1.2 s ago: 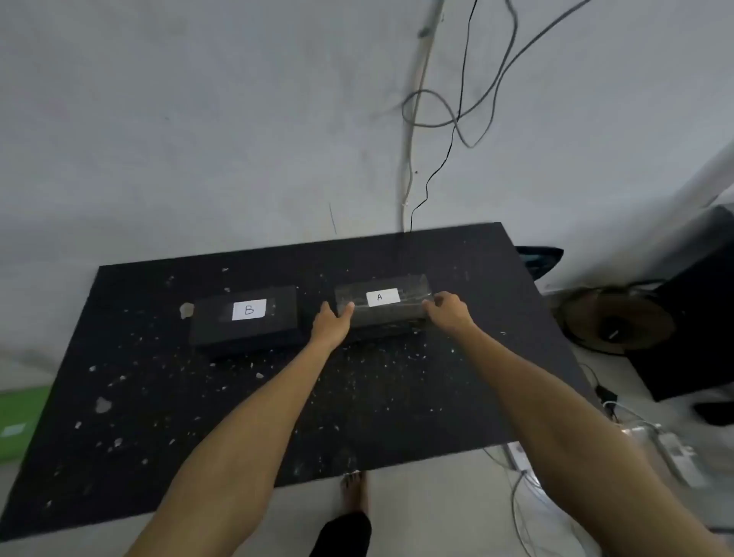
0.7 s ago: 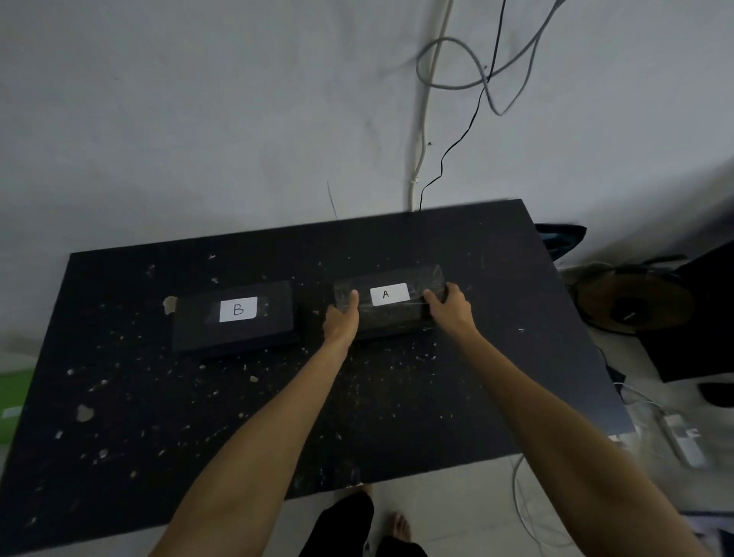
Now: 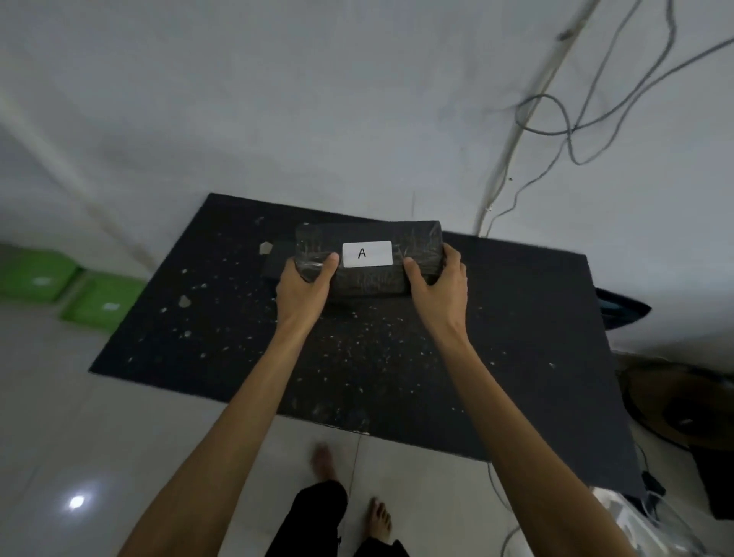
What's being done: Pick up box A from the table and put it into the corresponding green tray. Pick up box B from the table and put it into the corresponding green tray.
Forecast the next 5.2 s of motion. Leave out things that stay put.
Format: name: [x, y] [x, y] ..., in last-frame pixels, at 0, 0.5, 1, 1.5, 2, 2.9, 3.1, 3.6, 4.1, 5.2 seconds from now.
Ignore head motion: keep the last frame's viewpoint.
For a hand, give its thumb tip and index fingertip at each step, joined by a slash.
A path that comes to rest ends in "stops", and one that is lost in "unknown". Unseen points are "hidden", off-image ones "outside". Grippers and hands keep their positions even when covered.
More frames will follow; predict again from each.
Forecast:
black box labeled A: [368, 257] [141, 282] outside outside outside [93, 293] [103, 297] stops
left hand: [336, 256]/[313, 254] [89, 289]/[83, 296] outside outside outside [73, 290]/[74, 291] [85, 294]/[86, 295] [55, 276]/[50, 271] outside [69, 392]/[122, 359]
right hand: [410, 259]/[444, 244] [179, 274]/[221, 248] outside/[10, 282] outside outside [100, 294]/[112, 293] [108, 299]/[118, 298] [82, 288]/[102, 287] outside [42, 446]/[96, 437]

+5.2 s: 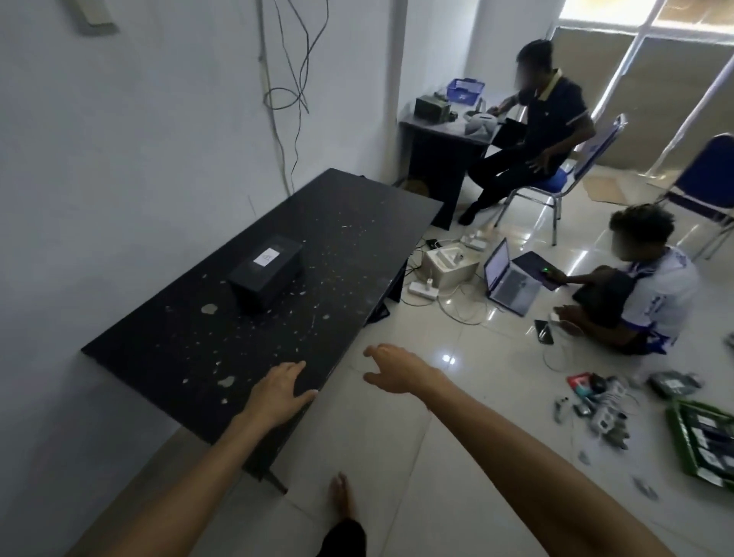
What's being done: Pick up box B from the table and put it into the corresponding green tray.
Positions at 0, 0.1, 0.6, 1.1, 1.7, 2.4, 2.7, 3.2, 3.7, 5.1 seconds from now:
black box labeled B: [267, 270] [267, 270] [267, 270] [267, 270] [259, 235] [224, 145] [197, 184] [33, 367] outside outside
left hand: [318, 389]/[302, 359] [318, 367]/[303, 342] [310, 292]/[295, 280] [269, 258]/[229, 274] [261, 221]/[226, 239] [228, 133]/[184, 145] [193, 171]/[150, 191] outside outside outside
right hand: [365, 374]/[367, 351] [362, 353]/[363, 335] [338, 263]/[339, 260] [300, 234]/[300, 228] [276, 207]/[285, 207] [253, 116]/[255, 102] [225, 151]/[222, 138] [70, 304]/[69, 277] outside outside

